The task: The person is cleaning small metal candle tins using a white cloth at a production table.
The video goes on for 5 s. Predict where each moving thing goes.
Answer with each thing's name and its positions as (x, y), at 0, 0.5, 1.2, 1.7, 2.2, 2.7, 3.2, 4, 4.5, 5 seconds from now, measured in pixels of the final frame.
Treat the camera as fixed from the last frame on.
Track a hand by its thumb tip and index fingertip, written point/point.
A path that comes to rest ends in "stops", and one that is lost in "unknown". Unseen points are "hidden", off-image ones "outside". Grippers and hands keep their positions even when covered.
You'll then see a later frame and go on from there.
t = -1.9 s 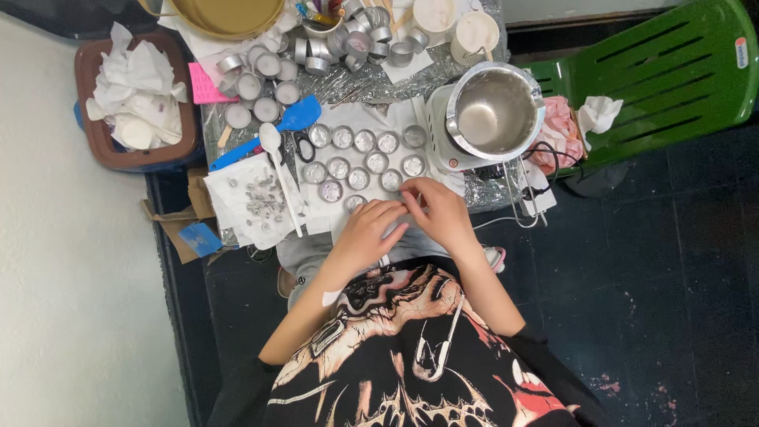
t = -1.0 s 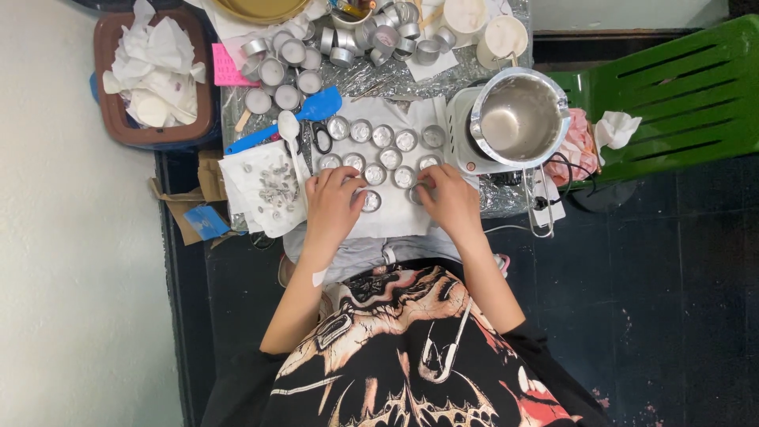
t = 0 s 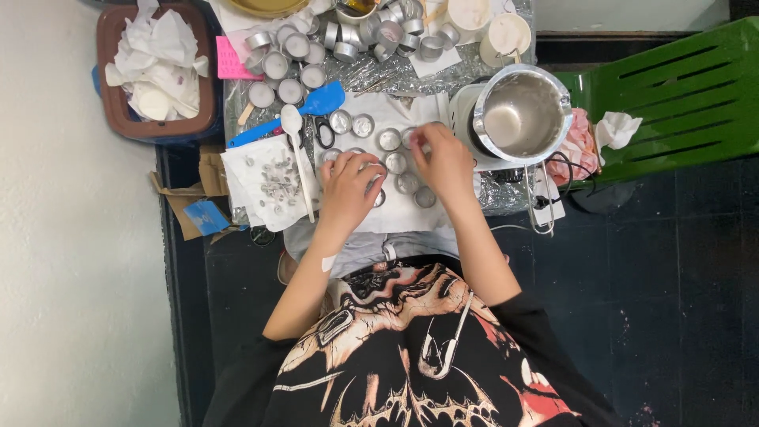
small metal candle tin: (425, 197) (429, 199) (420, 192) (412, 191) (413, 190) (414, 192) (411, 186) (409, 186) (412, 188) (397, 178)
left hand: (381, 181)/(381, 175) (394, 173)/(394, 166) (418, 201)/(413, 175) (417, 205)/(411, 177) (408, 198)/(416, 177) (410, 201)/(421, 180) (416, 198)/(409, 176) (418, 196)/(401, 176) (418, 194)/(400, 186) (406, 189)/(367, 154)
right hand: (413, 141)/(417, 138) (423, 197)/(425, 188) (431, 186)/(432, 180) (425, 193)/(420, 191) (417, 192)/(421, 184) (419, 188)/(419, 184) (475, 162)/(481, 161) (419, 194)/(441, 180) (418, 195)/(435, 186) (502, 146)/(521, 139)

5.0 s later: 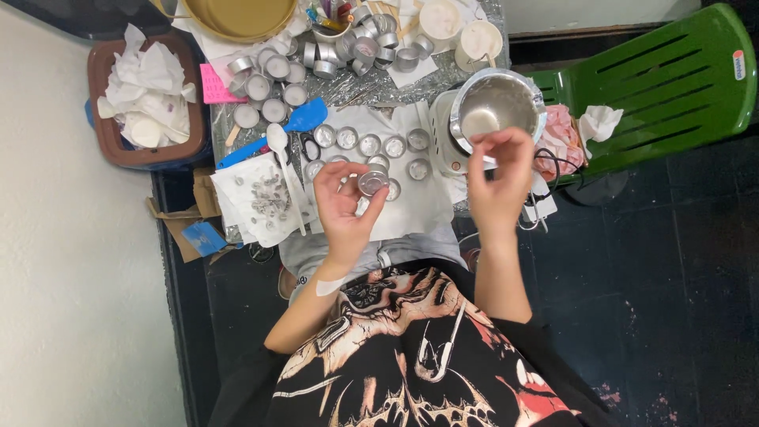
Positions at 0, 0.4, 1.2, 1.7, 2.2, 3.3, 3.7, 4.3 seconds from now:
white cloth: (599, 123) (599, 123) (599, 123) (599, 123) (599, 123) (384, 87) (394, 77) (406, 163)
small metal candle tin: (372, 184) (375, 187) (395, 192) (406, 203) hidden hidden hidden hidden
left hand: (385, 194)/(343, 163) (377, 199)/(349, 174) (395, 206)/(383, 185) (408, 224)/(417, 205) (403, 216)/(418, 194) (377, 159)/(373, 148) (400, 148)/(387, 121) (382, 167)/(363, 124)
right hand: (476, 145)/(492, 136) (501, 127)/(515, 109) (410, 201)/(414, 196) (431, 205)/(424, 186) (423, 207)/(429, 176) (379, 114)/(380, 99) (410, 81)/(412, 74) (456, 152)/(453, 139)

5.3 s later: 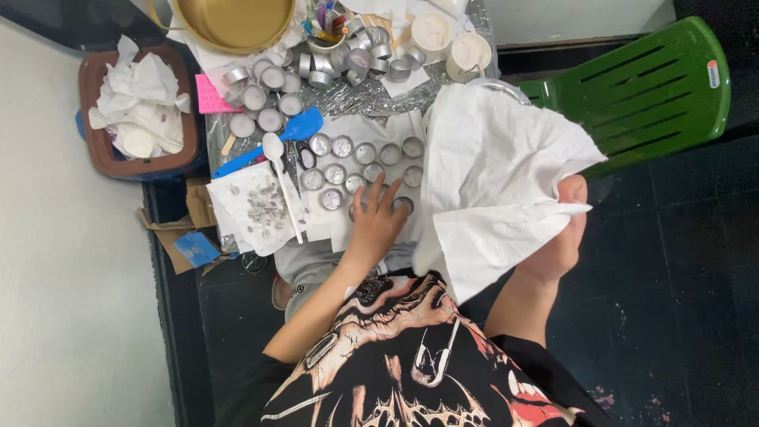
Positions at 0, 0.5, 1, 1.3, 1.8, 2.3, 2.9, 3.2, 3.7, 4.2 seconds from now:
white cloth: (496, 184) (446, 225) (412, 217) (411, 206) (415, 205) (410, 231) (546, 211) (527, 200) (411, 221) (396, 238)
small metal candle tin: (403, 206) (373, 200) (384, 214) (391, 225) (399, 232) (401, 239) (412, 234) (405, 231) (397, 205) (397, 200)
left hand: (402, 219)/(402, 213) (381, 213)/(348, 188) (383, 220)/(372, 213) (396, 235)/(386, 217) (395, 241)/(401, 225) (404, 249)/(396, 231) (416, 243)/(403, 221) (414, 241)/(394, 216) (400, 221)/(392, 183) (407, 218)/(390, 185)
right hand: (559, 209)/(560, 203) (469, 203)/(479, 205) (406, 216)/(416, 204) (406, 213)/(410, 203) (413, 217)/(417, 210) (422, 221)/(421, 213) (539, 143)/(552, 141) (525, 129)/(526, 121) (445, 239)/(425, 187) (416, 201)/(400, 181)

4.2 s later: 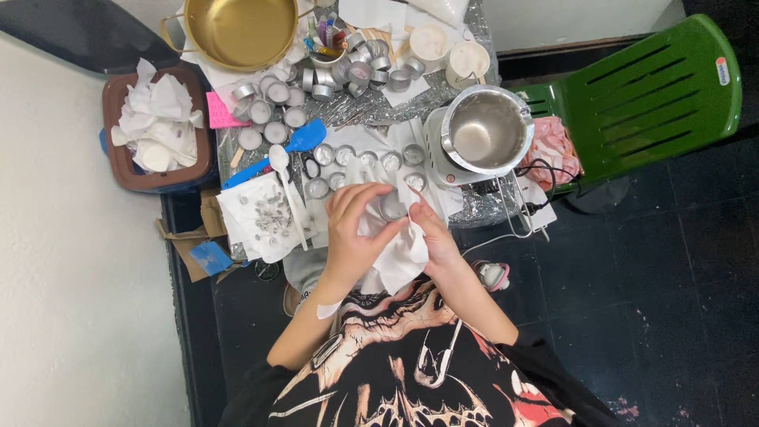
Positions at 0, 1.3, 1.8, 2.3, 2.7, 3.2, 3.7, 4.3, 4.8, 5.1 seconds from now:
white cloth: (397, 243) (389, 216) (387, 239) (383, 221) (382, 232) (391, 240) (377, 200) stops
small metal candle tin: (394, 205) (379, 207) (373, 209) (367, 211) (362, 212) hidden hidden hidden hidden hidden
left hand: (405, 222)/(386, 191) (387, 210)/(371, 172) (382, 219)/(381, 196) (382, 233)/(367, 213) (372, 216)/(354, 204) (387, 229)/(385, 207) stops
right hand: (416, 206)/(400, 187) (395, 216)/(385, 187) (382, 229)/(390, 204) (389, 232)/(392, 199) (404, 205)/(393, 187) (413, 238)/(402, 213) (480, 188)/(501, 180) (482, 190)/(499, 184) (487, 187)/(492, 187) (489, 186)/(489, 191)

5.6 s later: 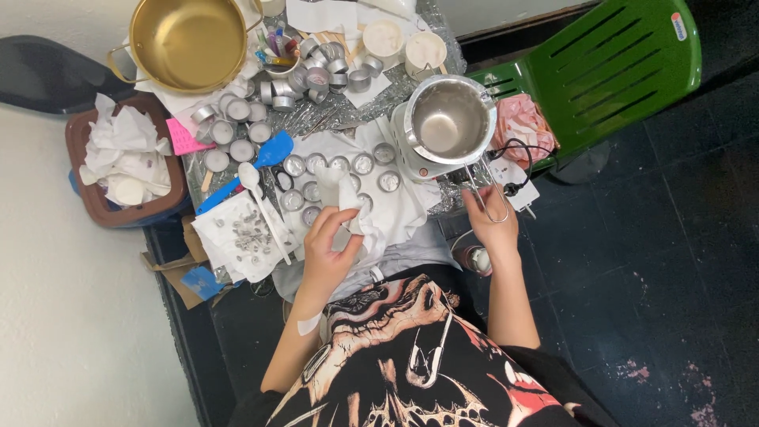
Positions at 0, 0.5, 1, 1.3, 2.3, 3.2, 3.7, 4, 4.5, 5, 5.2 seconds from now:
white cloth: (347, 205) (374, 235) (353, 230) (360, 241) (371, 240) (450, 246) (423, 263) (412, 256) (394, 220) (389, 235) (388, 236)
small metal candle tin: (389, 181) (389, 181) (389, 181) (389, 181) (389, 181) (389, 181) (389, 181) (377, 178) (373, 213) (371, 210) (380, 218)
left hand: (360, 233)/(355, 213) (371, 249)/(364, 198) (352, 233)/(344, 206) (357, 232)/(344, 204) (354, 239)/(352, 208) (403, 213)/(396, 194) (376, 195)/(380, 179) (378, 190)/(377, 185) (383, 225)/(380, 218) (377, 230)/(372, 219) (382, 235)/(373, 207)
right hand: (464, 194)/(478, 199) (395, 223)/(382, 212) (370, 208)/(357, 205) (371, 207)/(361, 202) (369, 224)/(364, 203) (456, 233)/(461, 229) (429, 253)/(421, 230) (415, 246)/(399, 217) (408, 205)/(393, 201) (393, 216)/(384, 196) (390, 223)/(386, 198)

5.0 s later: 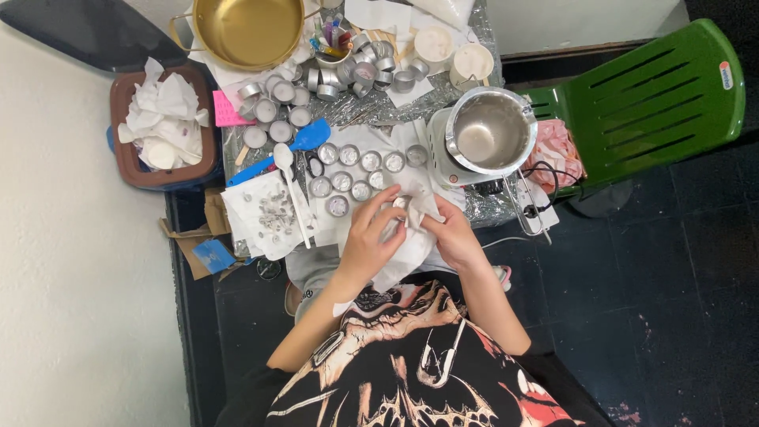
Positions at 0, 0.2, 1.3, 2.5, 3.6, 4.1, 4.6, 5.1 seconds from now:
white cloth: (410, 235) (408, 235) (412, 242) (411, 232) (426, 258) (412, 236) (419, 232) (425, 245)
small metal candle tin: (401, 206) (406, 216) (407, 222) hidden (416, 179) stops
small metal candle tin: (416, 155) (416, 155) (416, 155) (416, 155) (416, 155) (406, 150) (392, 199) (390, 202)
left hand: (403, 227)/(401, 215) (406, 232)/(403, 203) (406, 242)/(414, 213) (406, 239)/(418, 212) (421, 195)/(417, 164) (410, 167)/(406, 160) (398, 207)/(377, 186) (396, 209)/(375, 191)
right hand: (417, 216)/(411, 196) (413, 223)/(412, 198) (410, 233)/(412, 202) (409, 227)/(409, 211) (424, 243)/(417, 216) (432, 226)/(427, 199) (450, 207)/(437, 191) (424, 218)/(426, 220)

